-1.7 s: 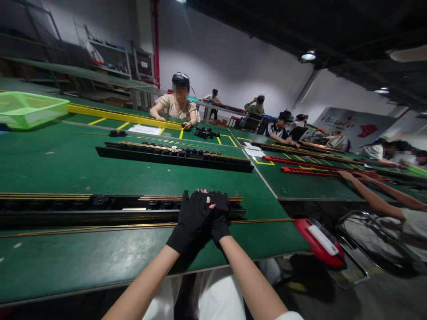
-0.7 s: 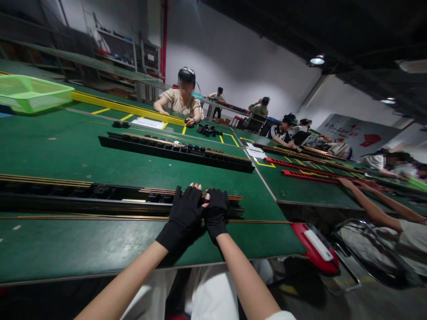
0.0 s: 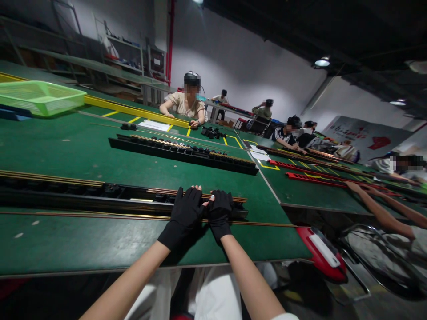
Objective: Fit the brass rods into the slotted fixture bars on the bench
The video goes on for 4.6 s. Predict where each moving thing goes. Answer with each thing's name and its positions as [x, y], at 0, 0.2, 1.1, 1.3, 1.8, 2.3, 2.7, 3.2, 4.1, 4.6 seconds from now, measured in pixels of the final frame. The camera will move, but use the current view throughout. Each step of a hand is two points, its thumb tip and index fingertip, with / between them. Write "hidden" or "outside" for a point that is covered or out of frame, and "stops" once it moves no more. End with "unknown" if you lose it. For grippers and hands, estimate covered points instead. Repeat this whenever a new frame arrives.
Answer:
left hand: [204, 203]/[203, 191] [200, 202]/[200, 187] [174, 197]/[178, 184] [169, 198]/[174, 189] [170, 200]/[174, 192] [166, 195]/[166, 188] [167, 195]/[167, 185] [176, 201]/[179, 188] [182, 200]/[187, 192] [190, 199]/[192, 188]

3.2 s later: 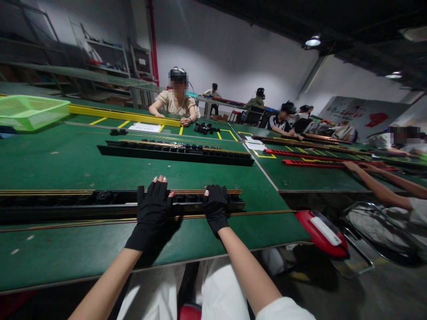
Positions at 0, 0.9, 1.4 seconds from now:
left hand: [170, 201]/[172, 187] [177, 199]/[182, 190] [184, 197]/[186, 185]

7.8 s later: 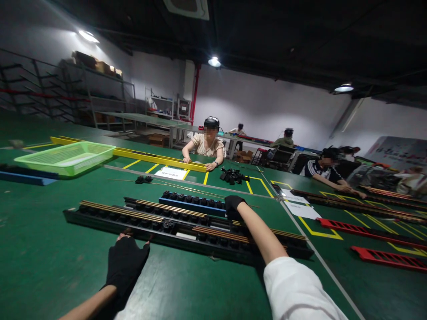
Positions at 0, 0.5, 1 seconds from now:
short blue slotted fixture bar: [195, 205] [198, 205] [204, 206]
left hand: [145, 242]/[135, 242] [166, 200]/[164, 195] [185, 205]/[186, 203]

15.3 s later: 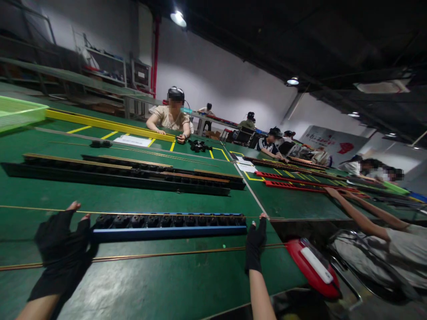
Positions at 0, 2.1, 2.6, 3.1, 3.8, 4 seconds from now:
thin brass rod: [163, 214] [178, 216] [176, 215] [177, 217] [170, 214] [169, 213]
left hand: [92, 219]/[81, 203] [86, 224]/[91, 211] [85, 225]/[88, 210] [91, 222]/[84, 208] [184, 222]/[191, 211] [184, 221]/[188, 214]

